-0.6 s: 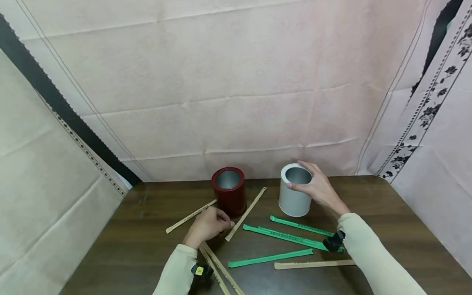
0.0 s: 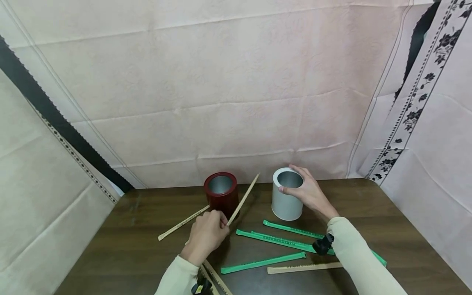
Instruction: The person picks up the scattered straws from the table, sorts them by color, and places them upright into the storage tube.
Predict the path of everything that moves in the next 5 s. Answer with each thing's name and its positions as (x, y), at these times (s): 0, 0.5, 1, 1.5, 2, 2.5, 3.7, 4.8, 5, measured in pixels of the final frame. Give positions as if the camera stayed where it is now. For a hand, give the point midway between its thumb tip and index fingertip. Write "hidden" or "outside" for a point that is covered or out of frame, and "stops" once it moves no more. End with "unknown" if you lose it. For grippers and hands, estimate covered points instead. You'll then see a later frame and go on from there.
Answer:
tan paper-wrapped straw: (243, 201) (251, 173) (268, 182) (273, 176) (278, 174) stops
tan paper-wrapped straw: (184, 222) (184, 222) (184, 222) (184, 222) (184, 222) (184, 222) (182, 211) (226, 135) (235, 129)
left hand: (224, 227) (223, 185) (246, 179) (261, 163) (265, 166) (195, 178) (188, 202) (226, 125) (235, 123)

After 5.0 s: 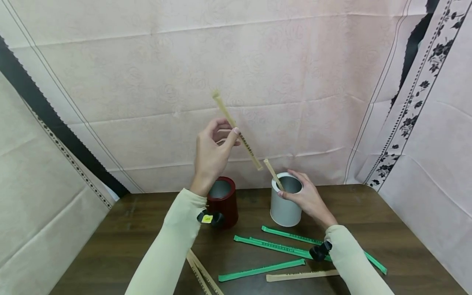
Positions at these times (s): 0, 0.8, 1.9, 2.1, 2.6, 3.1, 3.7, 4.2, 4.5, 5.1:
tan paper-wrapped straw: (237, 131) (278, 176) stops
tan paper-wrapped straw: (203, 281) (203, 281) (203, 281) (203, 281) (208, 269) (201, 267) (191, 263) (217, 219) (237, 173) (273, 157)
left hand: (236, 126) (280, 173) (211, 215) (198, 246) (203, 264) (196, 257) (191, 250) (212, 199) (231, 160) (271, 148)

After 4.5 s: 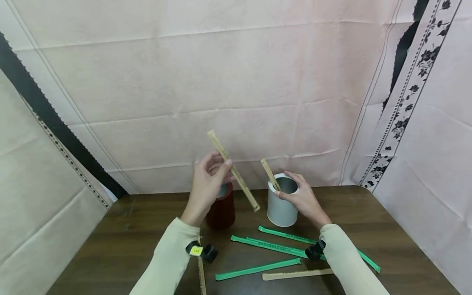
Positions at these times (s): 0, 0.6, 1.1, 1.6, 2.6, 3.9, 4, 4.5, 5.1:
tan paper-wrapped straw: (234, 171) (269, 157) (273, 179) (272, 178) (272, 178) (272, 178) hidden hidden hidden
tan paper-wrapped straw: (201, 270) (201, 270) (201, 270) (201, 270) (201, 262) (242, 165) (250, 158) (274, 164) (291, 180)
left hand: (228, 159) (267, 148) (273, 180) (233, 192) (201, 254) (241, 149) (248, 142) (272, 148) (291, 180)

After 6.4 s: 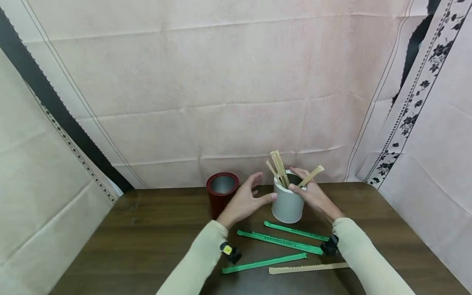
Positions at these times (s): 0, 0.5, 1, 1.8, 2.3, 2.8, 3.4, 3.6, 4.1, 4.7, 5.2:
tan paper-wrapped straw: (309, 268) (309, 268) (309, 268) (311, 267) (321, 251) (329, 165) (296, 172) (292, 180) (283, 174) hidden hidden
left hand: (268, 182) (294, 178) stops
right hand: (288, 177) (295, 171) (312, 189) (308, 269) (319, 252) (324, 169) (293, 171) (290, 180) (297, 184) (320, 172) (299, 179)

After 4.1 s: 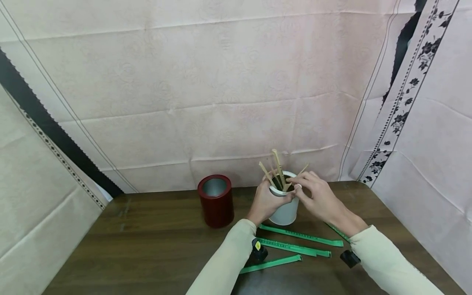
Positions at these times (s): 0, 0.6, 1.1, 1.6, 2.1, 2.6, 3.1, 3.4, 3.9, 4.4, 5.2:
green paper-wrapped straw: (341, 234) (341, 234) (341, 234) (341, 234) (341, 234) (341, 234) (340, 235) (338, 235) (330, 192) (267, 145) (209, 189)
left hand: (286, 182) (285, 181) (284, 180) (243, 171) (221, 180) (219, 185) (219, 188) stops
right hand: (290, 185) (312, 173) (292, 180) (292, 180) (292, 179) (307, 191) (327, 225) (327, 222) (330, 181) (267, 141) (205, 186)

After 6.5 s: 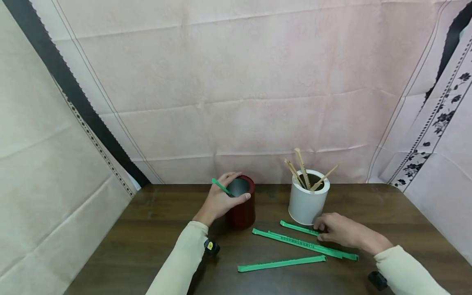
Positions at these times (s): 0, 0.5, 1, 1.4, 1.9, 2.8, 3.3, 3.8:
green paper-wrapped straw: (324, 235) (323, 231) (303, 204) (272, 169) (244, 154) (245, 187) stops
right hand: (315, 236) (316, 232) (301, 208) (266, 176) (240, 156) (247, 189) (274, 197) (299, 235)

